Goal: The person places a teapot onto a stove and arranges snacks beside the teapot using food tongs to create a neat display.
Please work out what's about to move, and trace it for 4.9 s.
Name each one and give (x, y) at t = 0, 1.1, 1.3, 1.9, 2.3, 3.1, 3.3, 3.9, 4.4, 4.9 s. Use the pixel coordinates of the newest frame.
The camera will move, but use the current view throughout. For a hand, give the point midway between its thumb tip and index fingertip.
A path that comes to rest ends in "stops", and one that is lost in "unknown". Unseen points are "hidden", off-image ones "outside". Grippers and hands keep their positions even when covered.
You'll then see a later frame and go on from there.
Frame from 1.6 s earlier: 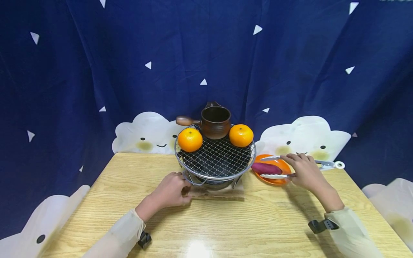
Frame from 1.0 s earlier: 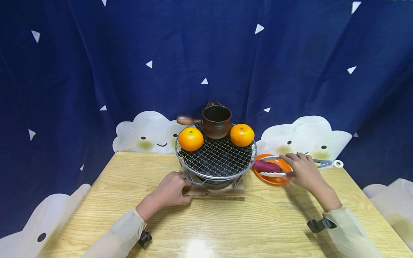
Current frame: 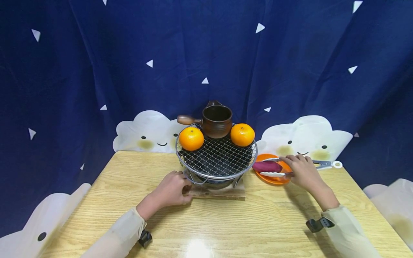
white and metal food tongs: (298, 166) (299, 164) (300, 163) (304, 160) (305, 156) (310, 150) (310, 148) (303, 144) (289, 144) (276, 144)
purple sweet potato: (267, 167) (268, 164) (269, 162) (271, 154) (272, 147) (281, 131) (280, 128) (270, 126) (252, 131) (238, 136)
right hand: (282, 168) (285, 165) (287, 162) (290, 157) (293, 152) (301, 140) (301, 138) (294, 136) (276, 138) (264, 140)

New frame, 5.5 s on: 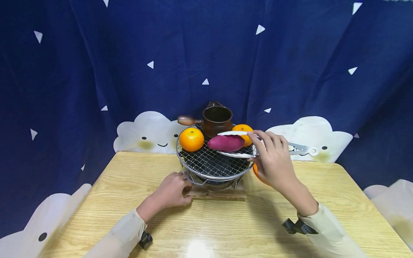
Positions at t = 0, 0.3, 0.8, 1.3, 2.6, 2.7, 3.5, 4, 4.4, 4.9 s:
white and metal food tongs: (263, 146) (259, 146) (256, 147) (255, 146) (255, 146) stops
purple sweet potato: (226, 143) (222, 146) (218, 148) stops
right hand: (251, 144) (246, 145) (242, 146) stops

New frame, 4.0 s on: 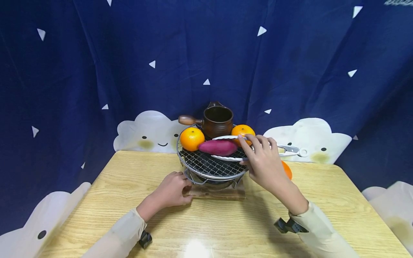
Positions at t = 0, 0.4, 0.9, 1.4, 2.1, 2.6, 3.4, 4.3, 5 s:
white and metal food tongs: (256, 150) (256, 149) (255, 149) (255, 149) (255, 149) (254, 149) (256, 149) (261, 147) (270, 145)
right hand: (241, 147) (241, 148) (240, 148) (240, 147) (241, 148) (240, 148) (242, 146) (251, 145) (264, 144)

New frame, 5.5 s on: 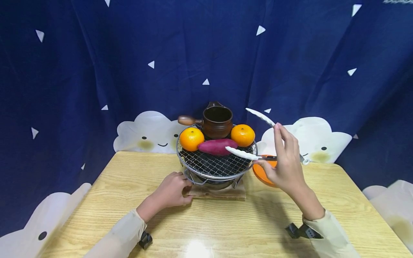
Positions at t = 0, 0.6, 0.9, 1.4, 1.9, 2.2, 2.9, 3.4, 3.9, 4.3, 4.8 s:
white and metal food tongs: (272, 144) (279, 142) (285, 142) (293, 144) (303, 148) (309, 153) (314, 164) (316, 170) (318, 175) (317, 178) (315, 180)
right hand: (266, 143) (274, 140) (280, 140) (289, 139) (299, 141) (305, 144) (311, 154) (312, 160) (314, 167) (313, 171) (311, 173)

